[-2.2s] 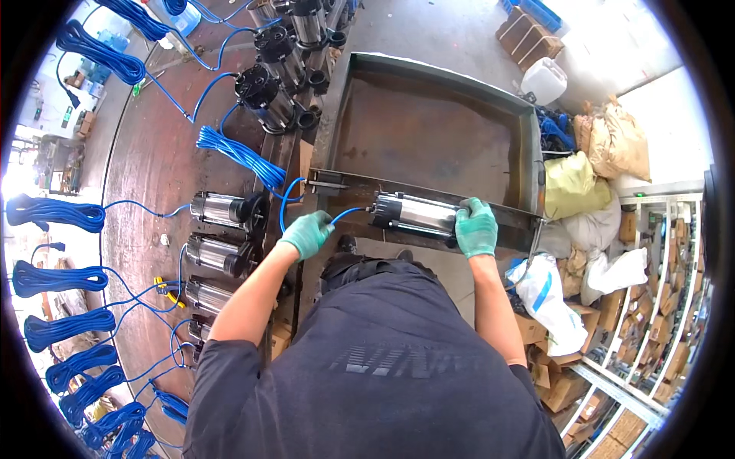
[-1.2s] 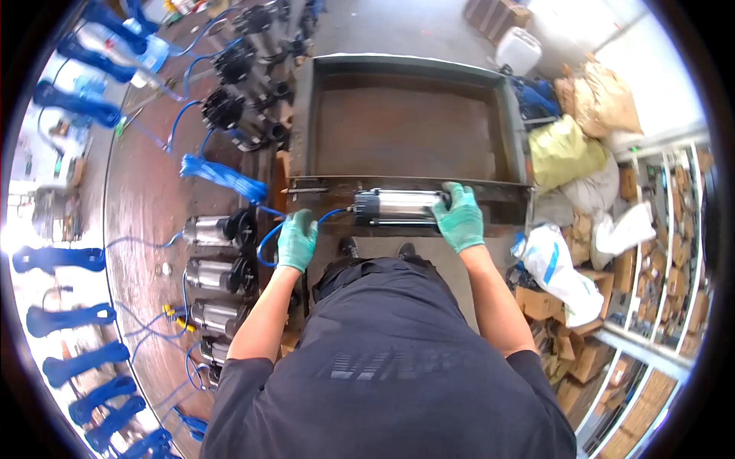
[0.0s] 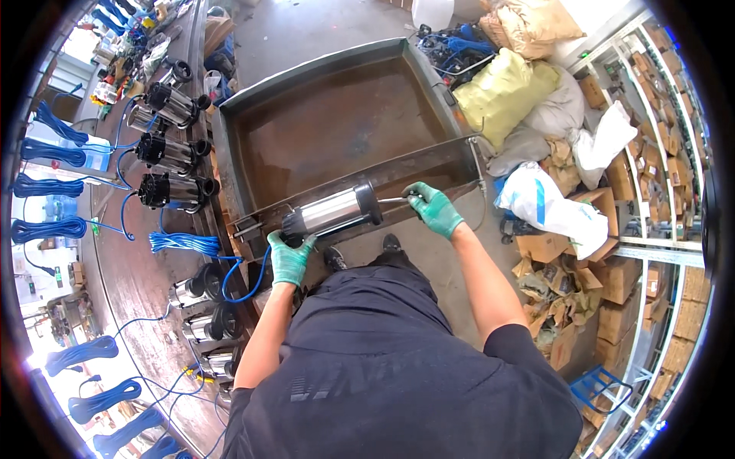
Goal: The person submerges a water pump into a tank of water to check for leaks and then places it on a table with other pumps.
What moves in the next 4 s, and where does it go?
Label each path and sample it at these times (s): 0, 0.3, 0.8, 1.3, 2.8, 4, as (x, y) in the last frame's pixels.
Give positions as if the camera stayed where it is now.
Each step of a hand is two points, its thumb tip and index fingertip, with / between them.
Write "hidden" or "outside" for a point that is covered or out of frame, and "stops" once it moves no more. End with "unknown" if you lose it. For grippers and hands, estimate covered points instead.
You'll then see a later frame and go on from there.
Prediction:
right hand: (411, 198)/(407, 195) (399, 192)/(396, 190) (393, 179)/(397, 183) (393, 177)/(395, 194) (405, 195)/(395, 185) (401, 201)/(392, 189)

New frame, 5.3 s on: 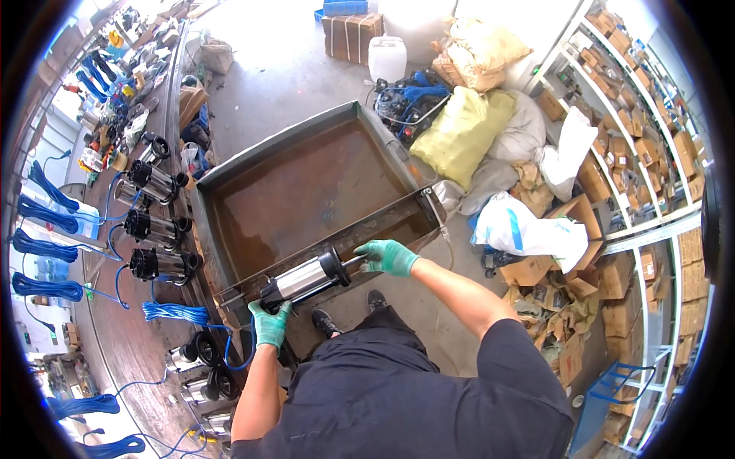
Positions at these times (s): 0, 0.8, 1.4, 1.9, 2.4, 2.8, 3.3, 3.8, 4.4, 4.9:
metal T-handle valve fitting: (232, 301) (232, 301) (232, 301) (232, 301) (232, 301) (232, 301) (232, 301) (239, 297) (233, 302) (258, 305)
metal air inflator chuck with hose: (435, 211) (436, 215) (409, 252) (392, 266) (392, 267) (444, 219) (444, 196) (432, 213) stops
left hand: (288, 302)/(264, 298) (287, 299)/(264, 298) (288, 299)/(263, 298) (289, 300)/(263, 298) (287, 299)/(261, 299) (290, 299)/(266, 299) (291, 299)/(269, 297) (228, 307)/(227, 298) (233, 309)/(231, 305) (246, 308)/(248, 307)
right hand: (364, 268)/(357, 251) (435, 228)/(452, 219) (390, 230)/(387, 233) (380, 240)/(375, 245) (379, 241)/(375, 247) (428, 206)/(427, 200) (430, 188)/(440, 181) (319, 241)/(319, 231) (324, 239)/(324, 236) (327, 238)/(326, 235)

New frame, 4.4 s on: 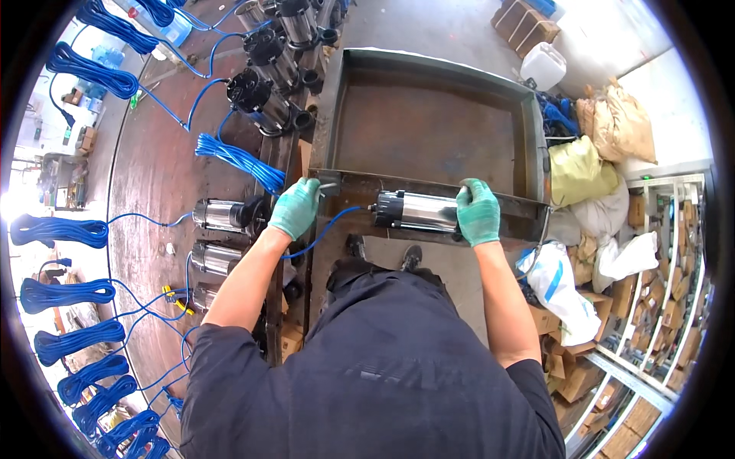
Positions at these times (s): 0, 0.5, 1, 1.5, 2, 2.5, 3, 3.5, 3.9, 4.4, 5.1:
metal T-handle valve fitting: (324, 186) (351, 204) stops
left hand: (316, 192)/(317, 187) (332, 199)/(335, 199) (343, 214)/(345, 213) (337, 211)/(339, 193) (342, 211)/(340, 199) (347, 210)/(349, 194) (343, 212)/(347, 194) (341, 198)/(350, 192) (346, 209)/(337, 202) (337, 206)/(333, 199) (341, 209)/(339, 199)

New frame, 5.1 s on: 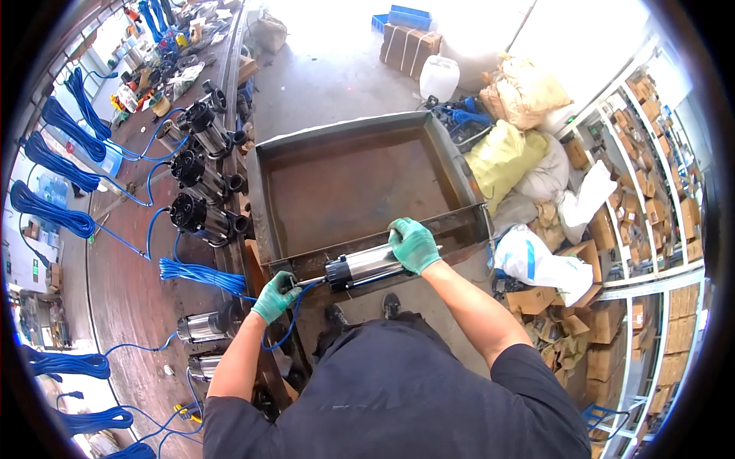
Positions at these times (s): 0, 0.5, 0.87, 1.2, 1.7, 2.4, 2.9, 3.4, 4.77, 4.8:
metal air inflator chuck with hose: (488, 225) (488, 225) (488, 225) (488, 225) (488, 225) (478, 227) (350, 278) (279, 315) (286, 311) (285, 311)
left hand: (302, 289)/(297, 282) (302, 288)/(289, 289) (302, 285)/(302, 286) (303, 294)/(302, 290) (294, 282)/(294, 272) (290, 298)/(274, 282) (329, 258)/(329, 250) (258, 284)/(268, 291) (282, 278)/(289, 284) (281, 278)/(288, 284)
right hand: (394, 233)/(394, 228) (393, 233)/(393, 229) (393, 232)/(393, 229) (393, 233)/(393, 230) (389, 233)/(391, 232) (472, 231)/(468, 235) (352, 298)/(351, 284) (386, 243)/(385, 236) (390, 239)/(392, 235) (390, 239)/(391, 236)

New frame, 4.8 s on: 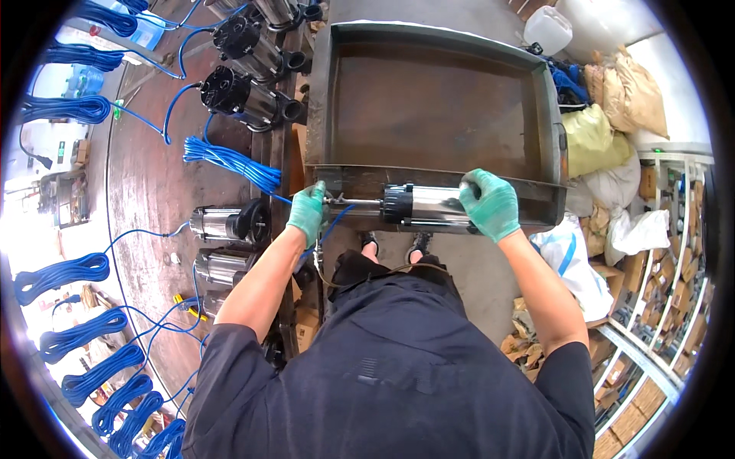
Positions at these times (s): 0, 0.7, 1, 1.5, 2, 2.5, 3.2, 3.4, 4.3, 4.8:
steel and black water pump with blue cable: (434, 208) (436, 207) (436, 207) (436, 207) (434, 208) (499, 145) (447, 131) (440, 130) stops
metal T-handle valve fitting: (354, 203) (354, 203) (354, 203) (354, 203) (354, 203) (418, 122) (395, 127) (384, 126) stops
metal air inflator chuck with hose: (319, 223) (502, 235) (558, 218) (555, 205) (560, 209) stops
left hand: (325, 182)/(331, 190) (507, 191)/(510, 192) (437, 222)/(441, 218) (311, 227)/(299, 221) (317, 229)/(312, 225) (350, 158)/(343, 155) (370, 139)/(362, 148) (367, 140)/(360, 149) (358, 137)/(349, 148) (357, 136)/(347, 147)
right hand: (467, 185)/(470, 181) (487, 253)/(491, 241) (552, 236)/(556, 232) (553, 220)/(561, 215) (476, 204)/(472, 199) (540, 144)/(540, 140) (473, 127)/(474, 112) (473, 133)/(473, 119) (535, 152)/(537, 158) (534, 152)/(536, 158)

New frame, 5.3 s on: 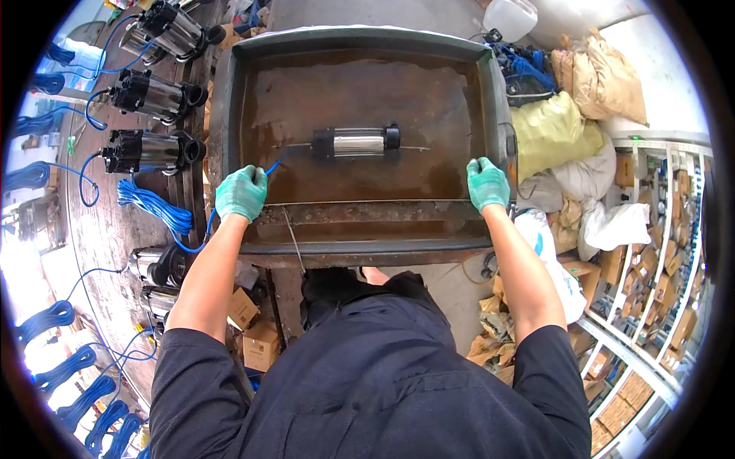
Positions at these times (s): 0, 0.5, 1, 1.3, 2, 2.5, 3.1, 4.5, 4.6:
steel and black water pump with blue cable: (356, 142) (356, 142) (356, 142) (356, 142) (356, 142) (365, 145) (351, 153) (359, 158) (357, 154)
metal T-handle valve fitting: (413, 148) (413, 148) (413, 148) (413, 148) (413, 148) (414, 147) (400, 164) (402, 168) (406, 167)
left hand: (260, 168)/(255, 179) (260, 168)/(254, 179) (260, 168)/(254, 178) (260, 169)/(254, 178) (287, 161)/(285, 145) (390, 133)/(383, 133) (360, 154)/(353, 151) (344, 149)/(332, 151) (333, 147)/(319, 152)

